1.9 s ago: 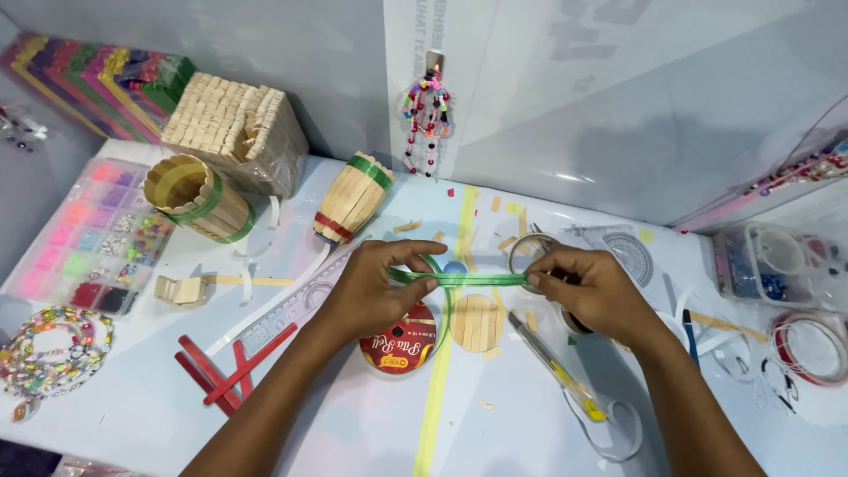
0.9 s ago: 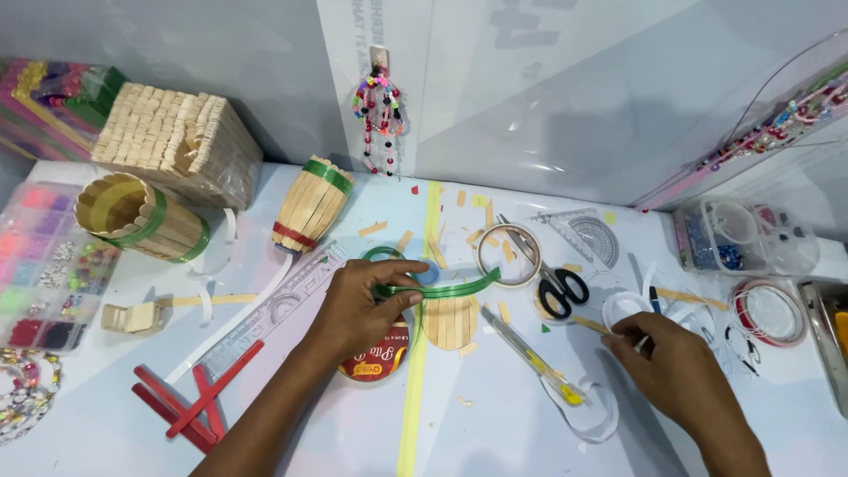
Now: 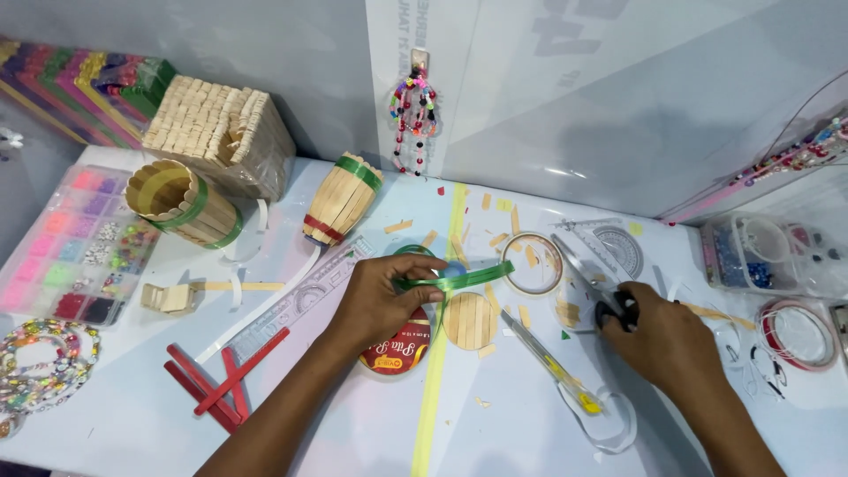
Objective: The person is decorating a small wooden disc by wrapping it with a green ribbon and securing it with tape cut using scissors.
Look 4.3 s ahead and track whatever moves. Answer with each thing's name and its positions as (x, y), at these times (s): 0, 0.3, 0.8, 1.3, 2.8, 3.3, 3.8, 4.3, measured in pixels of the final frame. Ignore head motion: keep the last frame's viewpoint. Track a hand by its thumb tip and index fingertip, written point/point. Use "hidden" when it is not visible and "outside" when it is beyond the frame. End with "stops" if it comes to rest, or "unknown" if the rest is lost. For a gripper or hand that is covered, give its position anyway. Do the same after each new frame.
green ribbon strip: (477, 276) (476, 276) (478, 275) (479, 282) (478, 276) (458, 275) (463, 269) (465, 266)
black-handled scissors: (598, 291) (611, 295) (470, 367) (453, 338) (554, 401) stops
left hand: (442, 294)/(445, 266) (443, 295)/(443, 263) (442, 298)/(440, 250) (441, 299)/(434, 234) (422, 282)/(423, 235) (404, 280)/(408, 237) (370, 275)/(370, 229) (369, 281)/(385, 255)
right hand: (608, 323)/(624, 293) (611, 330)/(619, 294) (473, 387)/(454, 378) (449, 356)/(436, 343) (508, 336)/(505, 307) (460, 284)/(448, 263) (469, 278)/(458, 260) (472, 286)/(459, 249)

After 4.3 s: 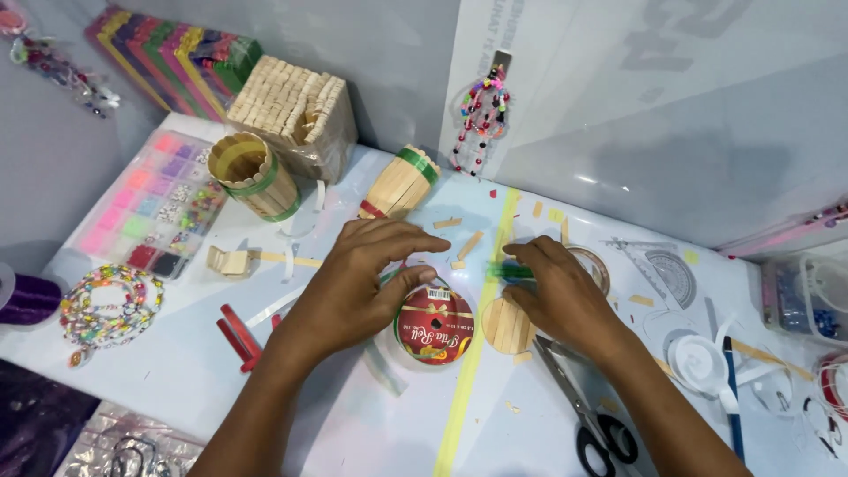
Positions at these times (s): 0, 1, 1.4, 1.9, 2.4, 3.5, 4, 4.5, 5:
green ribbon spool with red label: (433, 326) (415, 346) (404, 353) (404, 355) (416, 346) (438, 314) (487, 321) (505, 288) (523, 288)
green ribbon strip: (511, 270) (541, 249) (541, 257) (549, 266) (508, 363) (513, 368) stops
left hand: (427, 272)/(446, 248) (436, 389)/(433, 336) (418, 402)/(417, 344) (424, 397)/(418, 340) (429, 391)/(425, 331) (457, 357)/(427, 273) (462, 342)/(408, 262) (480, 278)/(498, 245) (505, 262)/(516, 241)
right hand: (516, 292)/(507, 254) (550, 248)/(539, 258) (548, 258)/(540, 264) (555, 267)/(553, 278) (520, 350)/(522, 346) (460, 374)/(452, 320) (512, 341)/(506, 300) (521, 308)/(523, 281) (532, 296)/(534, 287)

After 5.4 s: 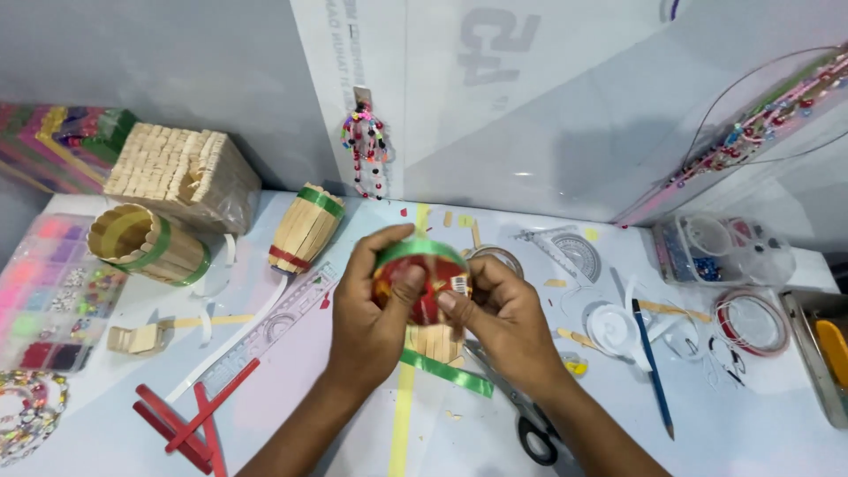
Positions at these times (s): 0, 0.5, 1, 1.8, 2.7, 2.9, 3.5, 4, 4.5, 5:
green ribbon spool with red label: (421, 282) (452, 251) (490, 238) (556, 277) (609, 250) (603, 260) (613, 252) stops
left hand: (418, 268)/(410, 233) (425, 235)/(428, 208) (470, 246)/(482, 243) (544, 259)/(550, 220) (413, 286)/(399, 236) (373, 289)/(371, 251) (388, 313)/(394, 293) (390, 323)/(397, 305) (379, 318)/(391, 302) (393, 340)/(403, 327)
right hand: (439, 295)/(441, 287) (469, 265)/(447, 248) (493, 265)/(491, 245) (574, 256)/(555, 233) (639, 236)/(641, 220) (613, 257)/(611, 236) (468, 334)/(461, 320) (465, 328)/(461, 323) (435, 287)/(421, 280) (438, 291)/(431, 291)

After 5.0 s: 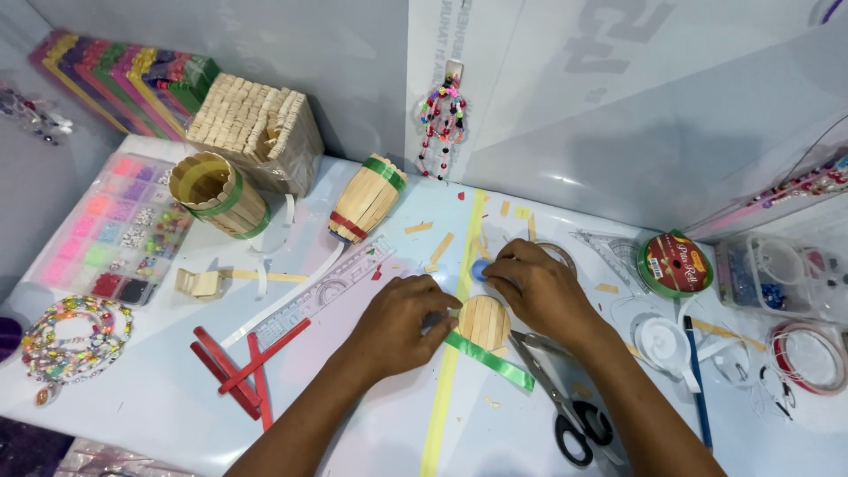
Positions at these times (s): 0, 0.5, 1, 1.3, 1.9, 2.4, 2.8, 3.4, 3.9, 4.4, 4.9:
green ribbon strip: (490, 360) (490, 360) (490, 360) (490, 360) (490, 360) (490, 360) (490, 360) (447, 332) (445, 326) (453, 346) (451, 353)
small blue bottle cap: (480, 270) (482, 265) (470, 272) (460, 277) (498, 254) (468, 293) (459, 304) (430, 264) (437, 275) stops
left hand: (448, 321)/(458, 309) (460, 331)/(471, 317) (451, 293)/(450, 283) (449, 292)/(449, 284) (434, 297)/(436, 296) (454, 302)/(458, 260) (458, 312)/(464, 295) (422, 272)/(427, 255) (430, 281)/(436, 266) stops
right hand: (495, 279)/(487, 278) (494, 272)/(487, 271) (480, 283)/(475, 277) (470, 288)/(464, 283) (516, 268)/(504, 261) (482, 297)/(475, 294) (472, 303)/(467, 304) (457, 344)/(453, 324) (456, 336)/(454, 325) (456, 355)/(458, 344) (466, 364)/(466, 361)

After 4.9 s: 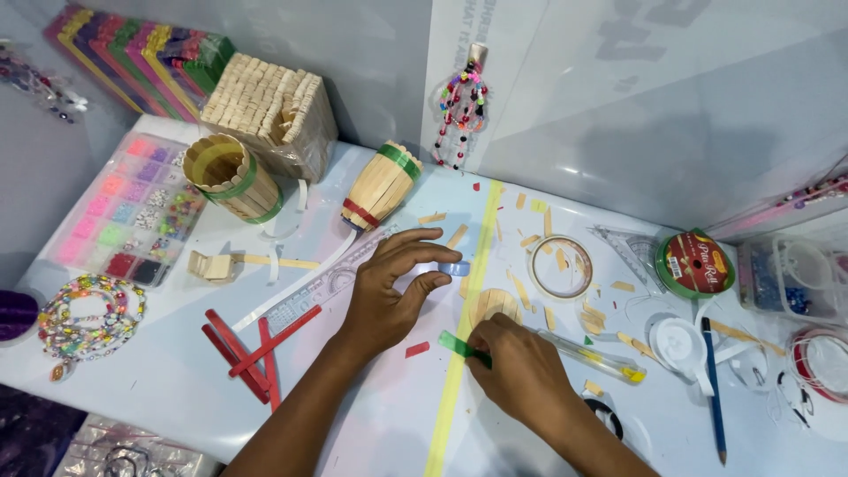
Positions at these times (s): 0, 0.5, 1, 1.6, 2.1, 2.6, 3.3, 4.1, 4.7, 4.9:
green ribbon strip: (461, 346) (459, 334) (490, 349) (499, 304) (519, 297) (528, 287) (529, 283) (494, 279) (524, 296) (504, 271)
small blue bottle cap: (453, 268) (454, 269) (453, 266) (447, 264) (480, 339) (486, 341) (485, 338) (479, 286) (489, 297) (485, 291)
left hand: (446, 274)/(455, 262) (446, 274)/(455, 262) (446, 271)/(454, 259) (439, 269)/(442, 250) (475, 337)/(484, 329) (477, 337)/(490, 331) (476, 334)/(487, 326) (471, 288)/(483, 275) (481, 295)/(492, 282) (477, 291)/(487, 277)
right hand: (478, 357)/(478, 354) (475, 344)/(475, 338) (514, 374)/(521, 350) (550, 313)/(535, 291) (552, 275)/(536, 272) (570, 263)/(549, 259) (570, 264)/(564, 253) (505, 292)/(508, 281) (499, 301)/(488, 293) (518, 282)/(506, 282)

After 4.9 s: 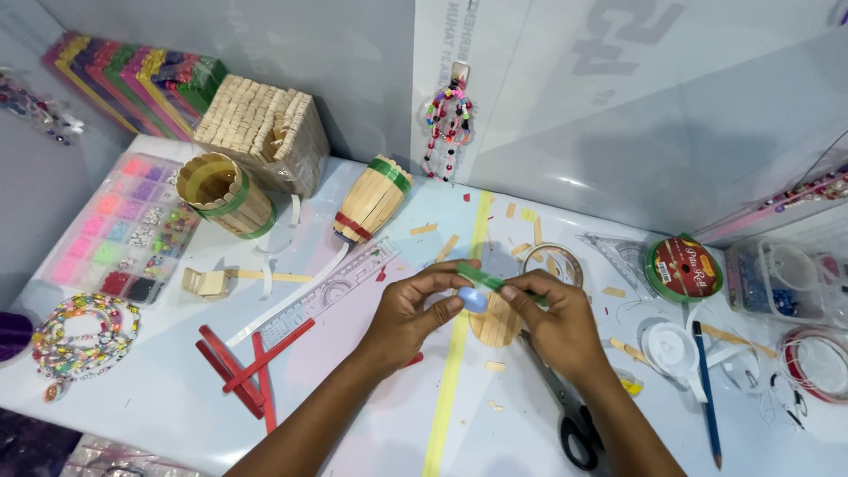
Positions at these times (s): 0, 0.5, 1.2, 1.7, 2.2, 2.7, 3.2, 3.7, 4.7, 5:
green ribbon strip: (488, 280) (506, 291) (496, 298) (494, 300) (492, 299) (491, 300) (489, 300) (486, 300) (483, 303) (503, 303)
right hand: (507, 290)/(496, 290) (525, 285)/(516, 289) (509, 292)/(506, 301) (505, 297)/(504, 306) (501, 294)/(500, 303) (501, 296)/(500, 303) (500, 295)/(500, 304) (498, 295)/(497, 303) (497, 299)/(495, 294) (484, 313)/(489, 293)

